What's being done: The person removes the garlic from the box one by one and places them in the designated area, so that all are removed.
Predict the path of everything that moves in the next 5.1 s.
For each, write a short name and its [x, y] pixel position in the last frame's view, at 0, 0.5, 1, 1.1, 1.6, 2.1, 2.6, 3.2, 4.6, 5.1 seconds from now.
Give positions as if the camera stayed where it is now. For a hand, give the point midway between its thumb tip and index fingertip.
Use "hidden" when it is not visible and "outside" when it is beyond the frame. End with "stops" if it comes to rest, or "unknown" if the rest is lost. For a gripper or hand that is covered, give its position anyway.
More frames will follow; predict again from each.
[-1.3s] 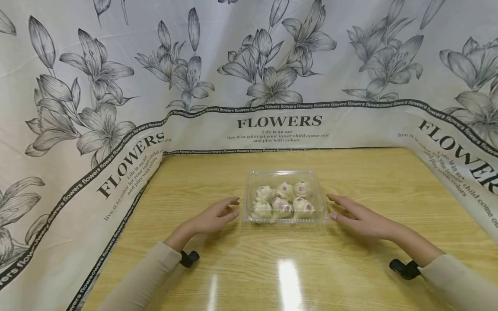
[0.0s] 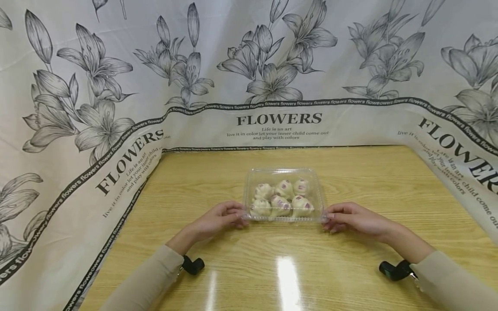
left hand: [253, 212] [254, 218] [254, 220] [255, 220] [255, 216] [256, 217] [256, 221] [255, 221] [253, 223] [252, 227]
right hand: [331, 218] [332, 221] [331, 222] [331, 223] [332, 220] [335, 221] [335, 219] [333, 221] [333, 227] [334, 229]

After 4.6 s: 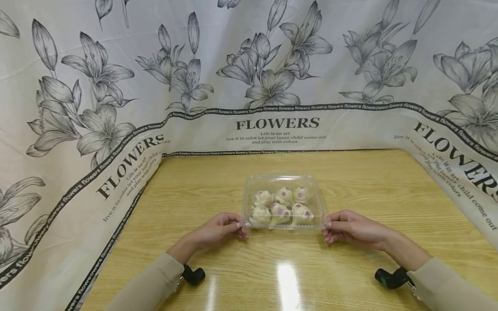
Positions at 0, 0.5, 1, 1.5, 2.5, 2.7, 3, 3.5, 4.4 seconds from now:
left hand: [252, 226] [251, 230] [252, 231] [255, 231] [253, 233] [253, 233] [254, 232] [253, 222] [260, 205]
right hand: [331, 229] [332, 232] [333, 232] [335, 232] [335, 232] [334, 231] [333, 229] [334, 215] [319, 206]

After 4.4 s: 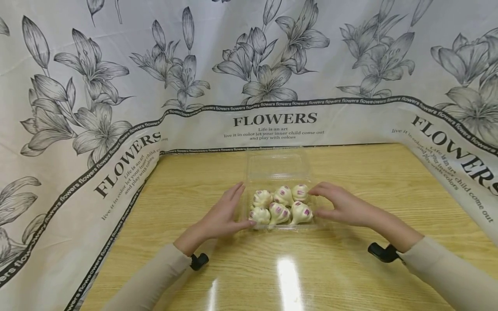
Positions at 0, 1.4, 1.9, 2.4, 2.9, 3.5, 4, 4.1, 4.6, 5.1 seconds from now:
white and purple garlic bulb: [301, 213] [299, 213] [299, 214] [299, 215] [299, 213] [296, 212] [300, 198] [300, 196] [303, 186] [319, 178]
right hand: [317, 202] [305, 213] [305, 213] [307, 214] [306, 213] [304, 211] [305, 197] [306, 194] [308, 185] [323, 178]

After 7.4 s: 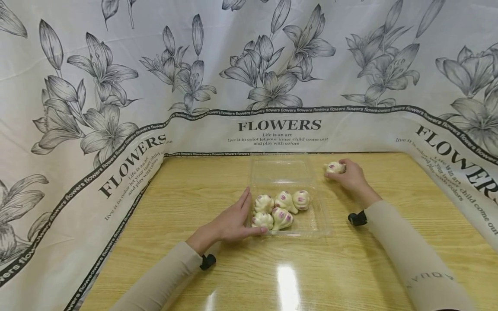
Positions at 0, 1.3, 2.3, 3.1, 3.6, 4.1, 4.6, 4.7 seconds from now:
right hand: [340, 168] [340, 168] [346, 170] [345, 179] [332, 187] [322, 192] [312, 196] [310, 196]

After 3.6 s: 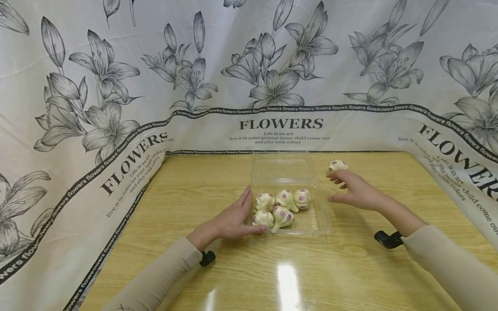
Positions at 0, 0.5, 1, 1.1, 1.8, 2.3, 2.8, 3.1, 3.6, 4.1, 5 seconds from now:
white and purple garlic bulb: [302, 199] [302, 199] [302, 199] [302, 199] [302, 202] [300, 205] [300, 205] [302, 203] [305, 201] [310, 198] [323, 192]
right hand: [334, 186] [323, 191] [313, 195] [311, 195] [310, 201] [307, 204] [307, 204] [310, 202] [312, 200] [317, 198] [329, 194]

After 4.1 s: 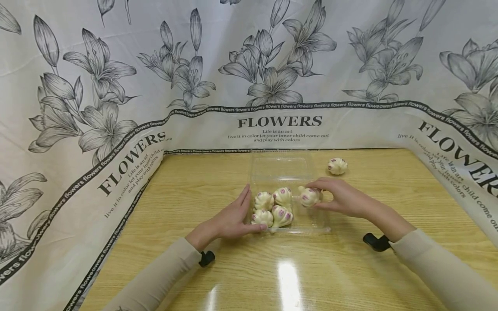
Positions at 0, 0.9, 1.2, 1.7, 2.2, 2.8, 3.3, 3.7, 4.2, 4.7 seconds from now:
white and purple garlic bulb: [309, 197] [322, 190] [327, 188] [336, 190] [350, 188] [358, 180] [360, 174] [361, 171] [361, 169] [361, 167]
right hand: [317, 196] [328, 193] [333, 191] [343, 190] [357, 189] [364, 181] [367, 172] [368, 168] [370, 165] [371, 162]

